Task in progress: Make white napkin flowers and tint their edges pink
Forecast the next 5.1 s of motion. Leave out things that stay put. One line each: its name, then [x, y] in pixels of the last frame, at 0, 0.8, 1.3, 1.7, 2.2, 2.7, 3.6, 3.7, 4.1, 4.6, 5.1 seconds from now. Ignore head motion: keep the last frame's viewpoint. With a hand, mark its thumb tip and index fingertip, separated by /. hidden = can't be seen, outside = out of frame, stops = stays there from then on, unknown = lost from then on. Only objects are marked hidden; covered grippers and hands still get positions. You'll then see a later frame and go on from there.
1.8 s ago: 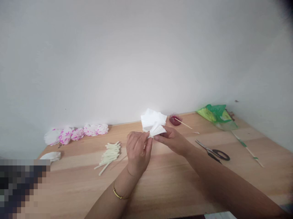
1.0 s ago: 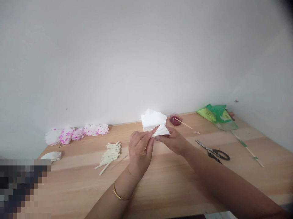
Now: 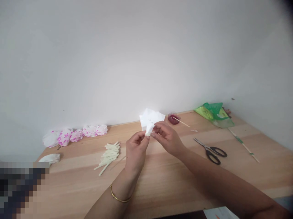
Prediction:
pleated white napkin tied with a twist tie: [149, 130] [151, 131] [152, 133] [152, 131] [152, 130] [152, 130] [152, 130] [152, 130] [152, 131] [152, 132] [157, 138]
left hand: [149, 135]/[149, 132] [151, 137]/[152, 134] [152, 141]/[154, 132] [152, 139]/[152, 135] [150, 137]/[148, 133] [149, 137]/[150, 136] [150, 138]/[149, 138] [150, 138]/[149, 138] [149, 139]/[149, 138] [150, 140]/[149, 141] [149, 138]/[154, 134]
right hand: [152, 134]/[152, 131] [154, 136]/[154, 140] [154, 134]/[153, 138] [153, 136]/[151, 139] [154, 134]/[152, 137] [153, 136]/[151, 138] [153, 136]/[153, 139] [153, 136]/[153, 139] [152, 137]/[151, 140] [152, 138]/[152, 141] [159, 139]/[155, 139]

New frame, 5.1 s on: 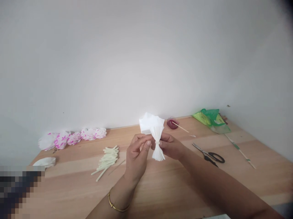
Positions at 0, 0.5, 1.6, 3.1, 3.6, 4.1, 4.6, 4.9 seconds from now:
pleated white napkin tied with a twist tie: [157, 143] [159, 147] [152, 139] [154, 139] [155, 139] [155, 139] [152, 138] [152, 138]
left hand: [150, 142]/[154, 138] [158, 146]/[161, 140] [151, 141]/[156, 137] [148, 146]/[151, 145] [149, 147]/[151, 143] [150, 147]/[152, 141] [147, 145]/[149, 145] [149, 145]/[150, 143]
right hand: [159, 144]/[155, 143] [161, 148]/[154, 148] [156, 140]/[157, 144] [151, 144]/[153, 144] stops

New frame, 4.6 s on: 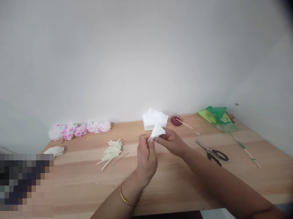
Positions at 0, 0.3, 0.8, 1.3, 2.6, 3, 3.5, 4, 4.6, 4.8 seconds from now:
pleated white napkin tied with a twist tie: [156, 132] [156, 132] [157, 132] [164, 133] [165, 155] [160, 139] [153, 138] stops
left hand: [151, 139]/[153, 139] [153, 139]/[154, 137] [152, 140]/[154, 139] [169, 155]/[162, 149] [171, 157]/[171, 154] [153, 138]/[154, 133] [154, 138]/[155, 137] [155, 139]/[154, 139] [151, 137]/[152, 138] [152, 138]/[153, 136]
right hand: [154, 139]/[155, 138] [155, 138]/[156, 138] [155, 138]/[155, 139] [166, 135]/[162, 135] [166, 155]/[161, 154] [161, 140]/[157, 141] [156, 139]/[157, 141] [159, 138]/[159, 140] [158, 140]/[155, 135] [157, 140]/[154, 136]

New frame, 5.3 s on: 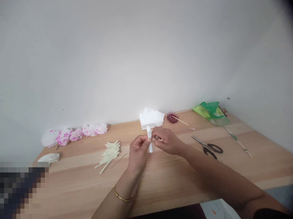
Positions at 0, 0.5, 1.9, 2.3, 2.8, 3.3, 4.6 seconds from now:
right hand: [153, 139]/[154, 142] [155, 132]/[154, 132] [150, 137]/[153, 140] [153, 131]/[153, 135] [150, 136]/[153, 141] [150, 139]/[151, 138] [150, 136]/[152, 138]

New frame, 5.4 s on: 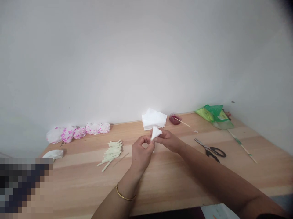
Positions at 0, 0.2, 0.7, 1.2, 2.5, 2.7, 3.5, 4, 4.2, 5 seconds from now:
pleated white napkin tied with a twist tie: [155, 134] [156, 135] [162, 144] [151, 134] [155, 140] [156, 140] [158, 143] [156, 142] [158, 144] [156, 142]
left hand: [153, 141]/[152, 143] [156, 143]/[153, 145] [160, 143]/[160, 141] [151, 138]/[149, 138] [153, 139]/[156, 141] [153, 140]/[156, 143] [154, 143]/[157, 147] [152, 143]/[156, 146] [155, 144]/[158, 148] [154, 143]/[158, 144]
right hand: [155, 140]/[153, 138] [155, 140]/[152, 137] [164, 141]/[151, 137] [152, 143]/[156, 139] [156, 139]/[154, 136] [157, 141]/[156, 137] [161, 142]/[157, 132] [159, 143]/[154, 125] [159, 143]/[154, 133] [154, 150]/[154, 141]

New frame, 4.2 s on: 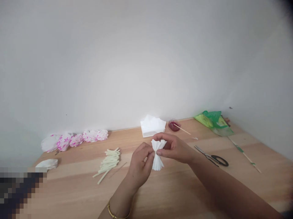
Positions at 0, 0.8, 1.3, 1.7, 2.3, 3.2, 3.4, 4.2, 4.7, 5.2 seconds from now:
pleated white napkin tied with a twist tie: [157, 153] [154, 151] [153, 151] [154, 150] [153, 148] [152, 143] [150, 143] [152, 150] stops
left hand: [154, 153]/[157, 158] [153, 153]/[157, 154] [150, 152]/[153, 154] [149, 152]/[152, 155] [151, 152]/[153, 152] [152, 150]/[156, 149] [151, 148]/[153, 147] [153, 152]/[155, 151] [154, 155]/[154, 152] [154, 157]/[152, 153]
right hand: [157, 153]/[153, 141] [152, 161]/[153, 151] [151, 157]/[148, 148] [150, 157]/[150, 150] [157, 149]/[159, 151] [159, 147]/[162, 149] [158, 147]/[158, 148] [156, 149]/[157, 150] [158, 152]/[157, 149] [156, 153]/[157, 150]

